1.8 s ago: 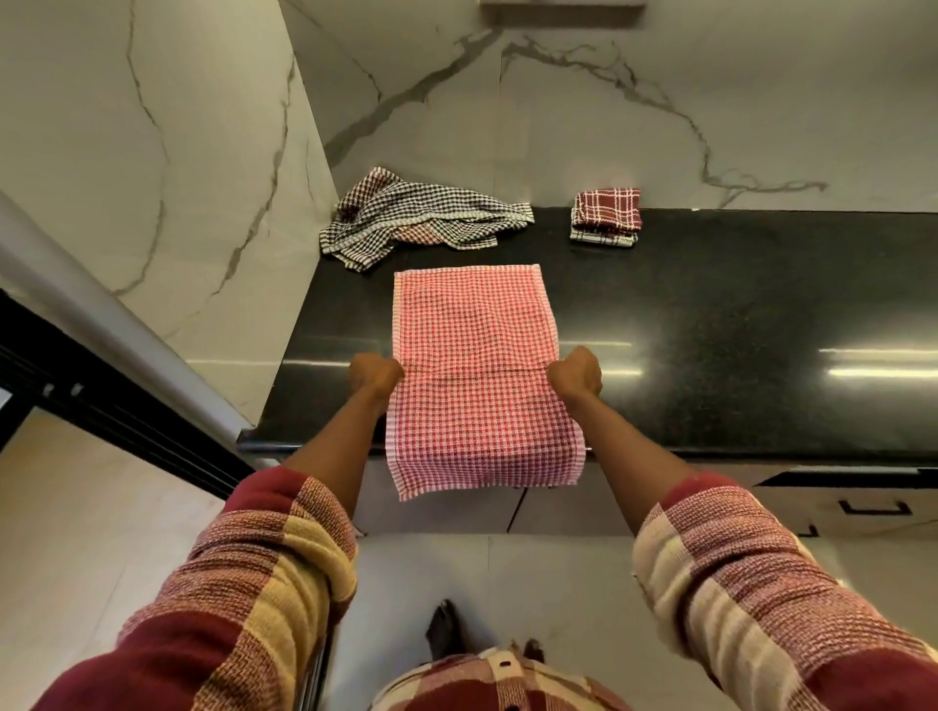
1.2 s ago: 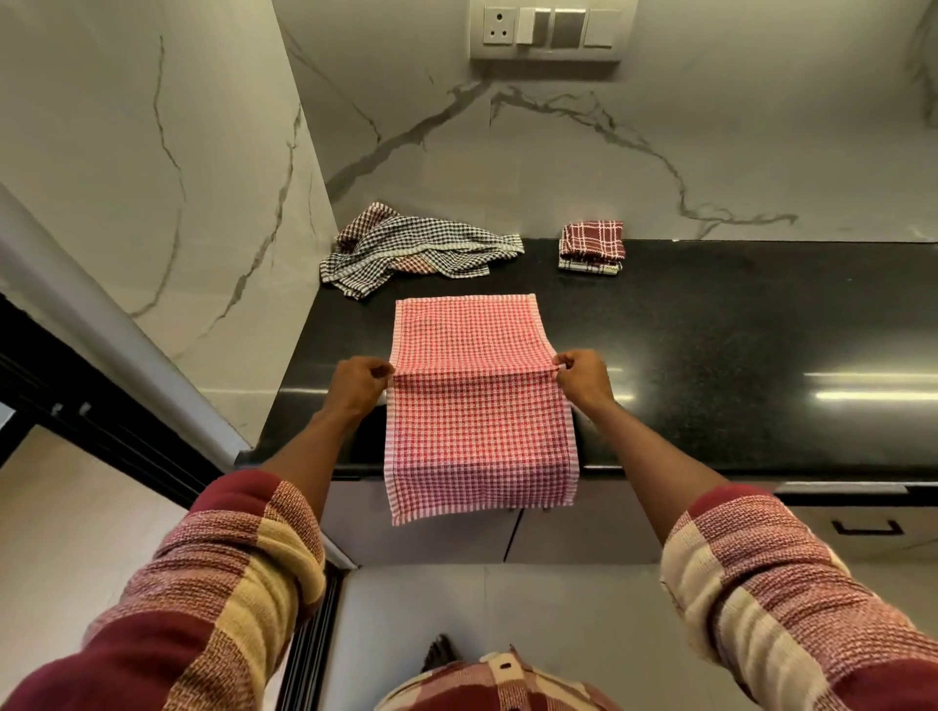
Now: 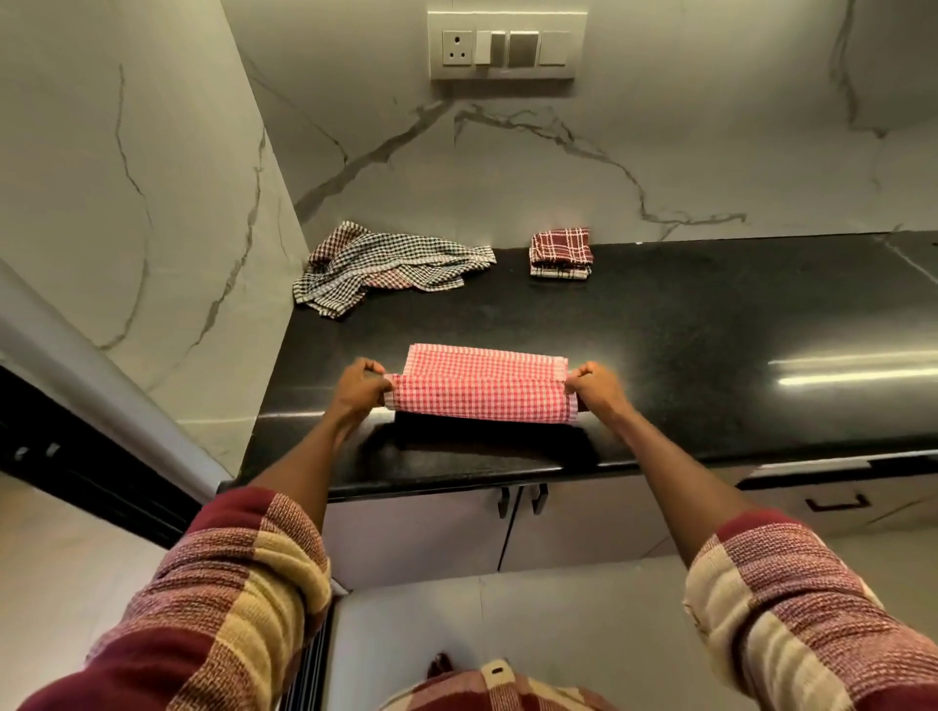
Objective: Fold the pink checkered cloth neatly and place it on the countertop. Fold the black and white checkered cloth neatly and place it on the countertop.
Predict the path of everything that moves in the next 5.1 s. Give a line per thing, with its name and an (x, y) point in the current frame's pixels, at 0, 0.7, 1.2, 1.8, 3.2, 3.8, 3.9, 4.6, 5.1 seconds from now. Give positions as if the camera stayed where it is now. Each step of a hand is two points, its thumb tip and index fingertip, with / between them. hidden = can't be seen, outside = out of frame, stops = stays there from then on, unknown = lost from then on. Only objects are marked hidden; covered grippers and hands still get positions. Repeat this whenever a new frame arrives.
pink checkered cloth: (482, 387) (489, 376) (481, 404) (473, 417) (503, 285) (567, 236) stops
left hand: (386, 388)/(385, 377) (429, 376)/(419, 342) (445, 384)/(428, 368) (450, 402)/(455, 401) (480, 262)/(474, 255) (546, 252)/(540, 251) (539, 263)/(535, 258) (394, 285)/(390, 273) (355, 272)/(350, 266)
right hand: (571, 391)/(575, 386) (549, 394)/(562, 365) (501, 394)/(507, 401) (498, 407)/(514, 410) (519, 284)/(536, 259) (578, 249)/(577, 237) (573, 257)/(573, 248) (481, 289)/(471, 281) (422, 298)/(421, 294)

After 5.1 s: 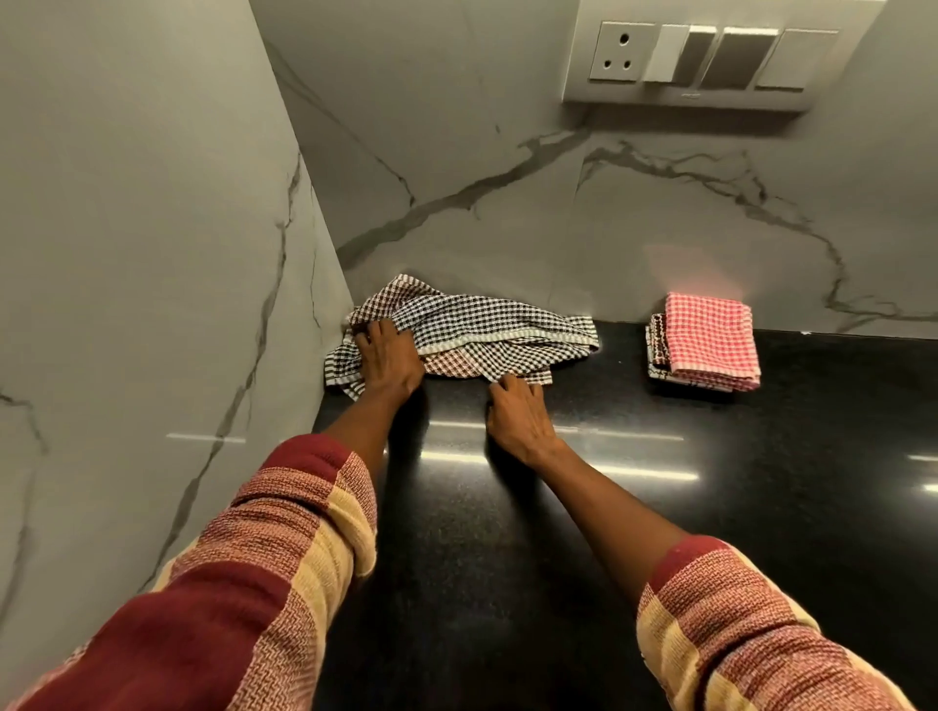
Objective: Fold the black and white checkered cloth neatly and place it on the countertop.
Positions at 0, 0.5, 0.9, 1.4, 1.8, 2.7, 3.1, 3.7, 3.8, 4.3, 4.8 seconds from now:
black and white checkered cloth: (466, 331) (465, 339) (472, 434) (576, 428) (594, 614) (567, 611) (566, 611) (582, 610) (584, 620) (596, 422) (568, 613)
left hand: (409, 355)/(404, 342) (474, 301)/(479, 297) (428, 488)/(437, 445) (426, 440)/(438, 416) (513, 641)/(485, 607) (471, 630)/(446, 616) (456, 624)/(449, 621) (455, 589)/(457, 567) (454, 569)/(459, 557) (449, 510)/(457, 494) (429, 611)/(429, 616)
right hand: (498, 407)/(496, 398) (503, 332)/(525, 281) (618, 517)/(617, 493) (894, 539)/(849, 492) outside (694, 659)/(683, 643) (705, 649)/(703, 638) (753, 623)/(726, 598) (776, 606)/(745, 591) (817, 540)/(788, 527) (724, 657)/(741, 658)

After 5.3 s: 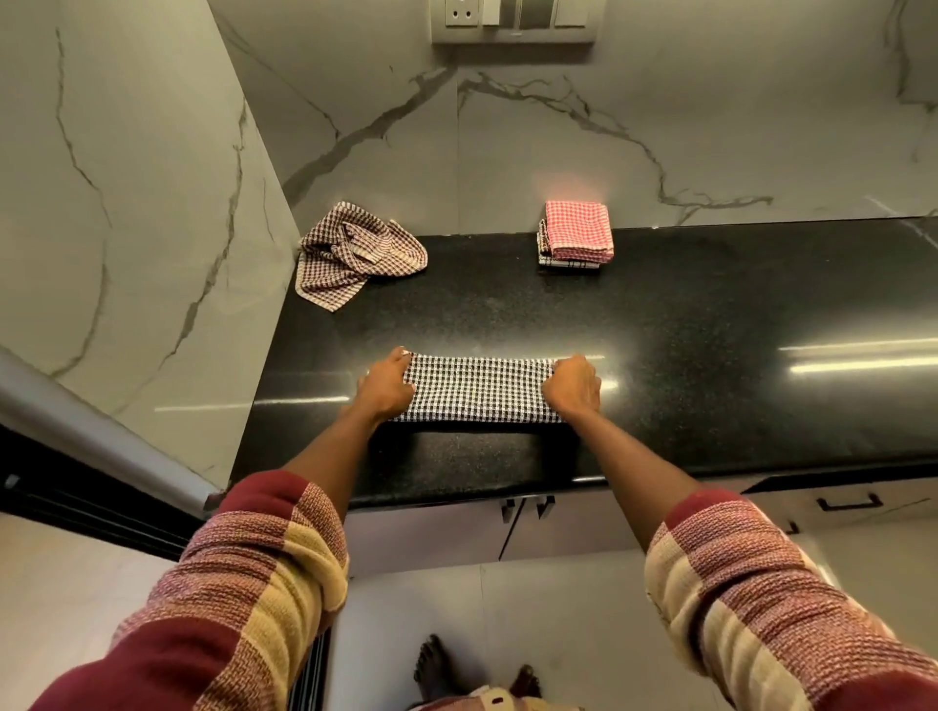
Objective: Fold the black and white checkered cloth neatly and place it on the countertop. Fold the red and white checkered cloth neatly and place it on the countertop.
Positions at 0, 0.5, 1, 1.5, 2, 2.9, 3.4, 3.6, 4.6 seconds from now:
black and white checkered cloth: (481, 388) (471, 404) (473, 423) (474, 382) (493, 303) (578, 223) (572, 213) stops
left hand: (410, 390)/(409, 360) (431, 383)/(415, 407) (451, 401)/(442, 402) (433, 365)/(441, 337) (454, 253)/(449, 248) (572, 234)/(562, 218) (513, 247)/(500, 232) (426, 285)/(418, 266) (353, 305)/(353, 305)
right hand: (561, 388)/(557, 385) (490, 407)/(495, 410) (487, 419)/(505, 409) (507, 365)/(496, 349) (510, 271)/(519, 267) (603, 229)/(597, 215) (580, 242)/(588, 212) (513, 281)/(515, 254) (375, 324)/(381, 296)

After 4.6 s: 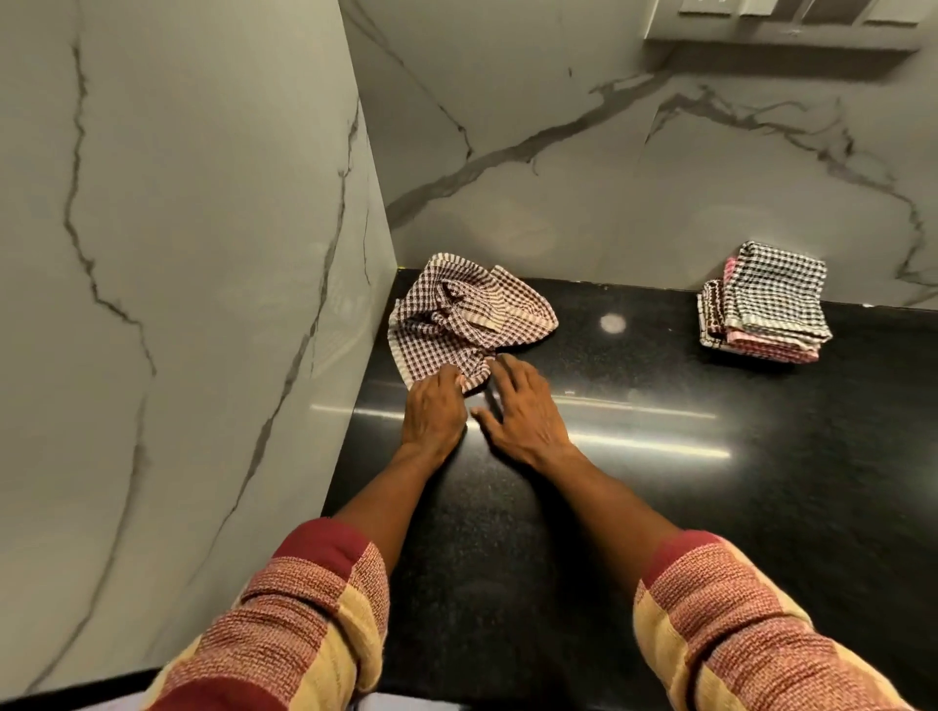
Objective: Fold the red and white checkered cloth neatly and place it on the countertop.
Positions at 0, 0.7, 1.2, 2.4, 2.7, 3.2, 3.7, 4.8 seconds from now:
red and white checkered cloth: (463, 315) (642, 525) (663, 612) (589, 532) (590, 373) (581, 552) (578, 549) (581, 563)
left hand: (457, 382)/(456, 379) (581, 551)/(575, 588) (596, 621)/(613, 625) (443, 451)/(450, 441) (432, 370)/(453, 328) (517, 592)/(501, 536) (462, 543)/(463, 564) (466, 538)/(466, 528)
right hand: (482, 413)/(492, 372) (749, 494)/(728, 515) outside (782, 549)/(758, 522) (910, 522)/(881, 482) (596, 659)/(601, 622) (721, 579)/(706, 583) (734, 579)/(719, 581)

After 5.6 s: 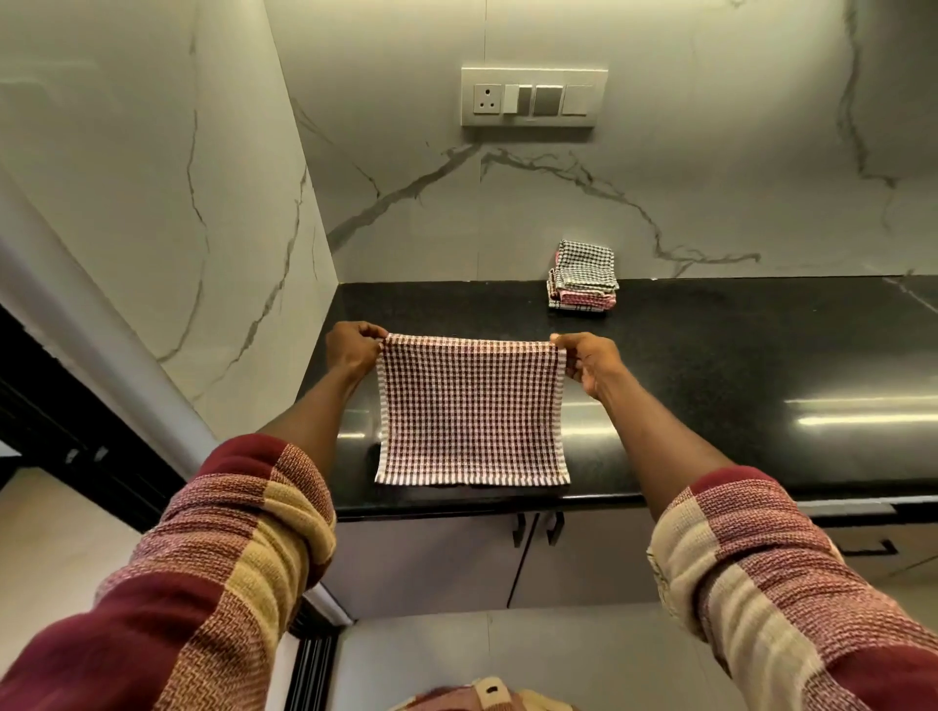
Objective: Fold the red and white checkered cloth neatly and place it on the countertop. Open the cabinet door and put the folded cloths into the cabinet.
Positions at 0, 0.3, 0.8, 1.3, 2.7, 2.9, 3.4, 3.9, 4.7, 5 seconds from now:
red and white checkered cloth: (472, 409) (465, 387) (462, 319) (455, 412) (451, 428) (447, 429) (485, 344) (581, 252) (586, 251) (597, 258)
left hand: (380, 340)/(386, 336) (380, 322)/(380, 317) (366, 280)/(368, 278) (370, 408)/(371, 405) (428, 406)/(430, 401) (429, 387)/(430, 383) (467, 318)/(471, 305) (560, 217)/(544, 218) (555, 226)/(547, 195) (548, 79)/(548, 28)
right hand: (551, 347)/(548, 342) (555, 343)/(545, 334) (576, 288)/(565, 286) (550, 423)/(552, 413) (468, 425)/(487, 428) (457, 395)/(461, 402) (524, 321)/(518, 315) (593, 238)/(612, 215) (597, 231)/(604, 204) (608, 61)/(619, 51)

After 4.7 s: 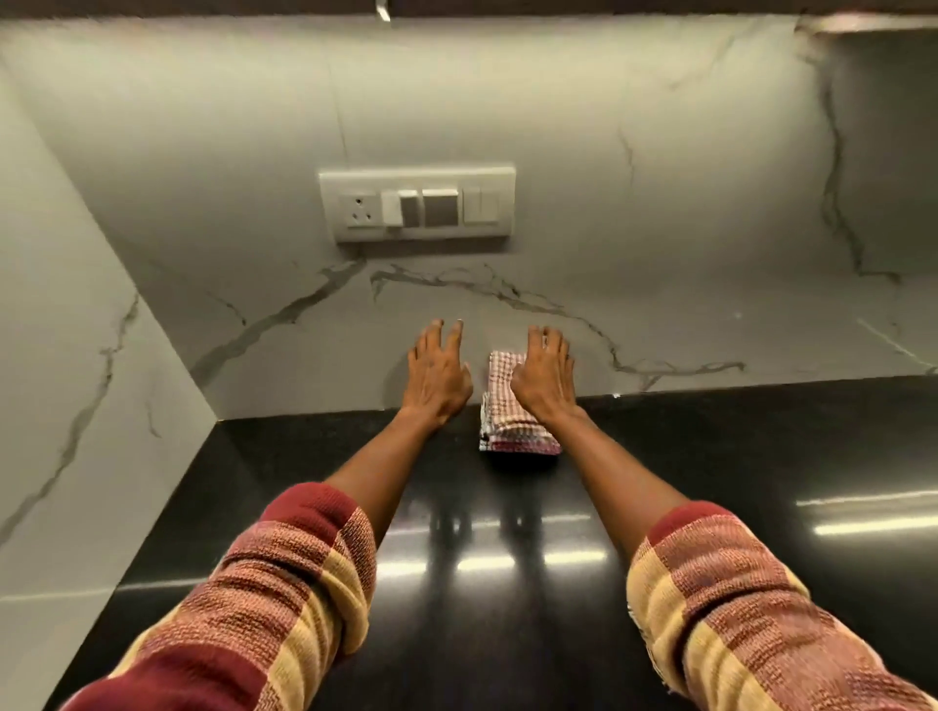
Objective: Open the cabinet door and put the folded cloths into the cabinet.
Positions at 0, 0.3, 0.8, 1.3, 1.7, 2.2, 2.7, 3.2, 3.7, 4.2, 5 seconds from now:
red and white checkered cloth: (513, 391) (527, 401) (527, 401) (527, 401) (527, 401) (527, 401) (527, 401) (527, 390) (532, 403) (573, 520) outside
folded maroon and dark plaid cloths: (513, 447) (513, 447) (513, 447) (513, 447) hidden hidden hidden (505, 448) (507, 464) (520, 561) outside
brown cabinet door with paper marked 15: (645, 7) (645, 7) outside hidden hidden hidden hidden hidden hidden hidden hidden
left hand: (465, 367)/(453, 325) (375, 220)/(353, 151) (358, 12)/outside unknown
right hand: (523, 369)/(531, 332) (468, 189)/(485, 174) outside unknown

